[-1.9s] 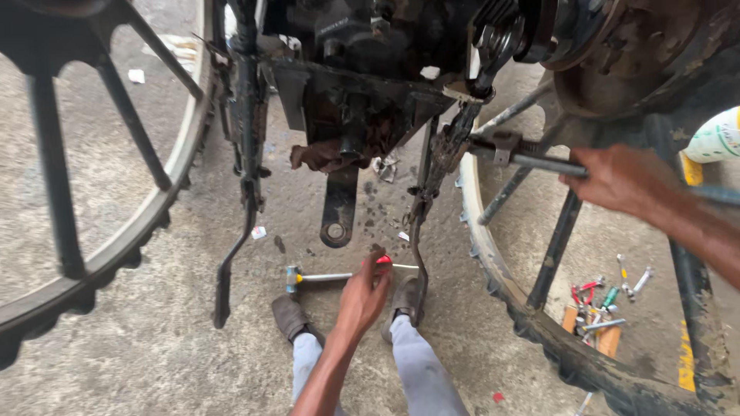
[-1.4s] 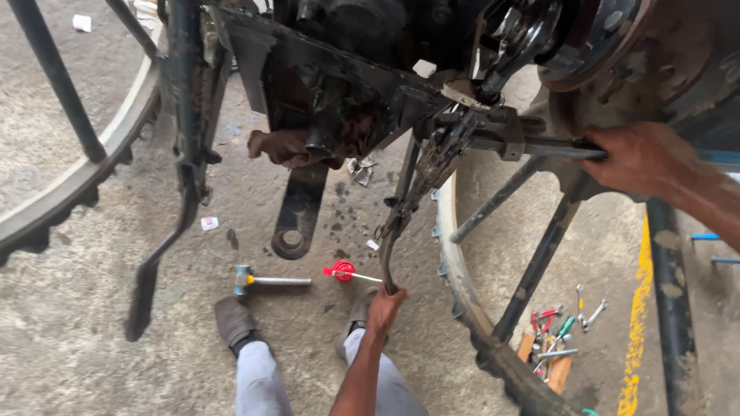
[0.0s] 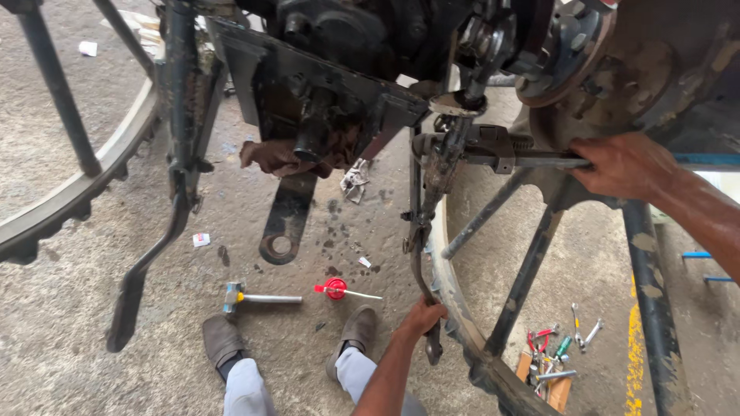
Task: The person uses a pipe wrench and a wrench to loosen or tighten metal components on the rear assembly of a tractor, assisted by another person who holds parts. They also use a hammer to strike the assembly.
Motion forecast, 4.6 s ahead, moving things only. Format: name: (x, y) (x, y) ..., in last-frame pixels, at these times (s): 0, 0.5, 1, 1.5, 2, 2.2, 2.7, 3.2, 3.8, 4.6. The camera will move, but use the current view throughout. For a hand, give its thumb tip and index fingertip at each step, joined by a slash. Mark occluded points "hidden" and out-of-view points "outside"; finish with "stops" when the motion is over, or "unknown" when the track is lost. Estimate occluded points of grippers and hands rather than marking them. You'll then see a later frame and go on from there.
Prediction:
blue-handled pipe wrench: (613, 162) (607, 160) (591, 173) (591, 185) (574, 224) (535, 256) outside outside outside outside
dark metal hitch link arm: (419, 231) (383, 229) (406, 232) (400, 230) (383, 221) (393, 218) (418, 213) stops
left hand: (446, 307)/(442, 304) (390, 317)/(388, 317) (428, 316)/(419, 306) (420, 312)/(412, 301) (383, 314)/(371, 303) (365, 341)/(354, 329) outside/(421, 381) outside outside unknown
right hand: (571, 170)/(568, 154) (561, 168)/(556, 147) (553, 180)/(546, 152) (549, 178)/(548, 171) (533, 214)/(540, 206) (507, 258)/(514, 261) outside outside outside outside

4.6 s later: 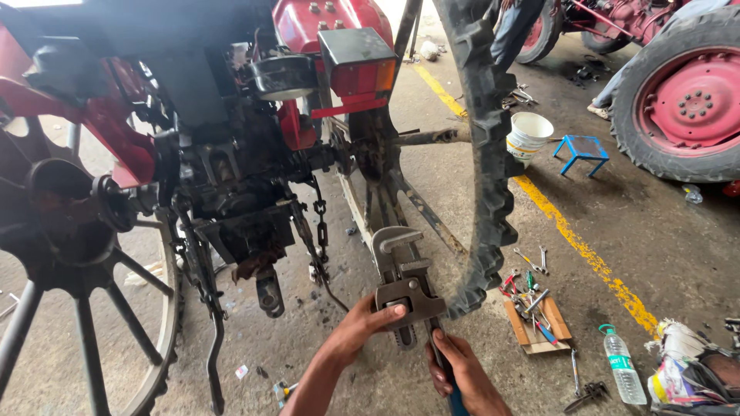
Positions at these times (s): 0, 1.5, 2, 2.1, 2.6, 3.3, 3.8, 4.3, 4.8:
blue-handled pipe wrench: (437, 344) (248, 276) (291, 258) (310, 244) (345, 236) (297, 279) (233, 345) (266, 356) (345, 265)
left hand: (399, 308)/(392, 294) (247, 331)/(257, 320) (288, 306)/(289, 302) (305, 296)/(306, 292) (343, 280)/(341, 277) (313, 291)/(303, 286) (243, 352)/(247, 344) (241, 373)/(237, 373) (272, 358)/(267, 357)
right hand: (438, 334)/(431, 358) (266, 192)/(259, 187) (323, 181)/(314, 179) (343, 176)/(330, 172) (370, 168)/(349, 171) (309, 210)/(295, 210) (247, 281)/(238, 286) (279, 316)/(284, 322) (324, 263)/(331, 265)

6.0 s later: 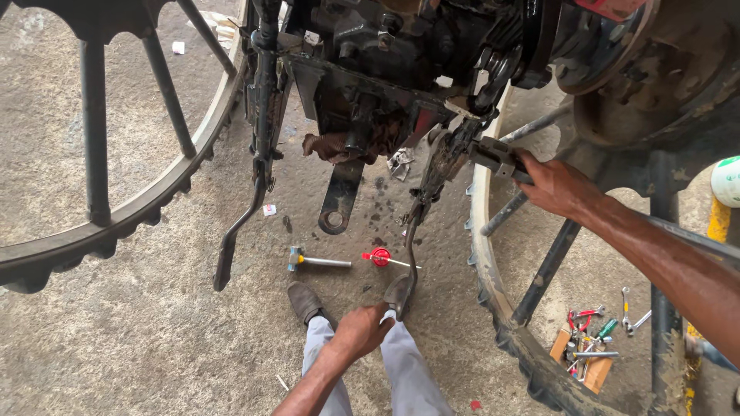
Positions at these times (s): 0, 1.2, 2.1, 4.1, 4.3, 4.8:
blue-handled pipe wrench: (578, 196) (586, 179) (575, 206) (561, 262) (539, 262) (505, 287)
dark metal hitch link arm: (416, 213) (420, 212) (425, 201) (473, 137) stops
left hand: (392, 321)/(383, 313) (428, 137)/(433, 138) (414, 162)/(425, 166) unknown
right hand: (528, 187)/(522, 156) (521, 178)/(510, 140) (612, 237)/(629, 230) (562, 317)/(592, 329) (553, 341)/(566, 353) outside

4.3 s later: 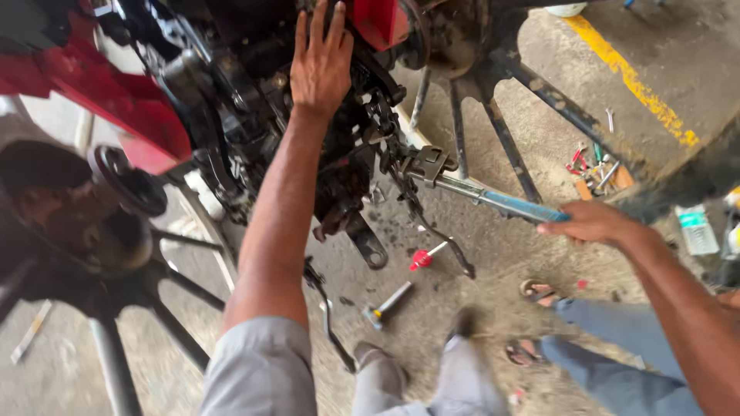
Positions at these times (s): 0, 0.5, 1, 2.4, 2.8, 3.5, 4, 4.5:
blue-handled pipe wrench: (497, 200) (497, 229) (417, 289) (357, 270) (432, 297) (489, 238) (490, 220) (497, 193)
right hand: (544, 232)/(559, 229) (583, 283)/(585, 293) (448, 368)/(447, 374) (330, 290)/(334, 295) (420, 315)/(425, 322) (501, 263)/(510, 270) (529, 248)/(527, 252) (546, 218)/(545, 219)

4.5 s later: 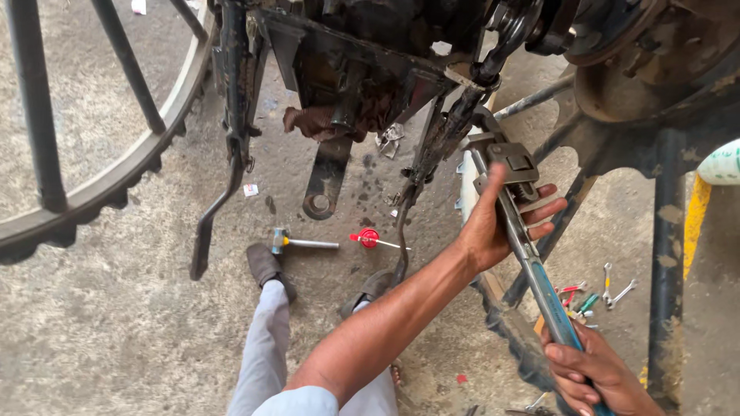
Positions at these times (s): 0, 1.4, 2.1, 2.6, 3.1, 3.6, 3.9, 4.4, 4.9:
blue-handled pipe wrench: (535, 272) (574, 235) (562, 247) (563, 245) (587, 221) (548, 253) (567, 245) (585, 220) (588, 204)
dark metal hitch link arm: (408, 196) (408, 196) (408, 196) (408, 196) (408, 196) (408, 196) (417, 185) (419, 185) (422, 182)
left hand: (487, 167)/(535, 174) (543, 195)/(541, 178) (532, 199)/(536, 188) (536, 202)/(540, 191) (551, 181)/(544, 169) (450, 178)/(458, 186) (416, 120)/(424, 120) (440, 106)/(449, 107) (434, 104)/(442, 105)
right hand: (551, 347)/(546, 343) (606, 285)/(607, 273) (599, 303)/(606, 283) (580, 281)/(590, 270) (588, 237)/(593, 231) (547, 279)/(558, 281) (566, 269)/(576, 270) (593, 245)/(604, 242) (586, 218)/(596, 209)

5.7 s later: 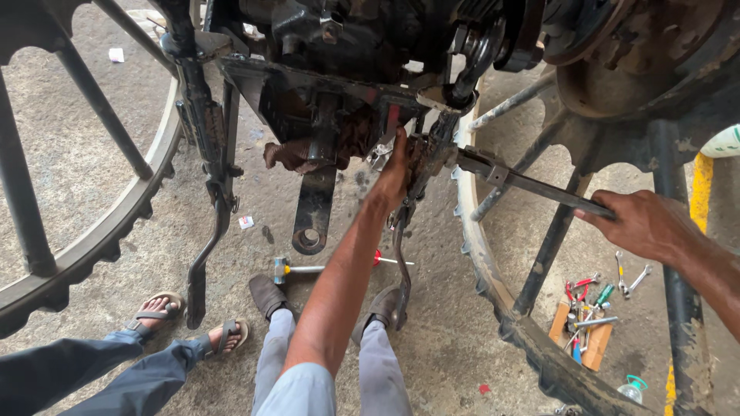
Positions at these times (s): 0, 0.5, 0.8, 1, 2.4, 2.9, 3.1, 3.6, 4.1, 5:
blue-handled pipe wrench: (584, 205) (579, 201) (584, 199) (584, 204) (575, 170) (573, 171) (572, 170) (576, 167) (538, 270) (463, 350)
left hand: (399, 132)/(402, 133) (410, 133)/(422, 133) (419, 128)/(428, 128) (416, 127)/(437, 133) (414, 127)/(428, 127) (410, 127)/(413, 121) (411, 127)/(416, 121) (409, 130)/(426, 128) (415, 232)/(419, 230) (440, 252)/(452, 261)
right hand: (581, 220)/(596, 216) (579, 212)/(587, 195) (587, 214)/(599, 205) (587, 218)/(601, 212) (519, 163)/(529, 156) (513, 167)/(530, 165) (516, 166)/(528, 160) (524, 168)/(528, 156) (485, 220)/(502, 236) (460, 303)/(456, 323)

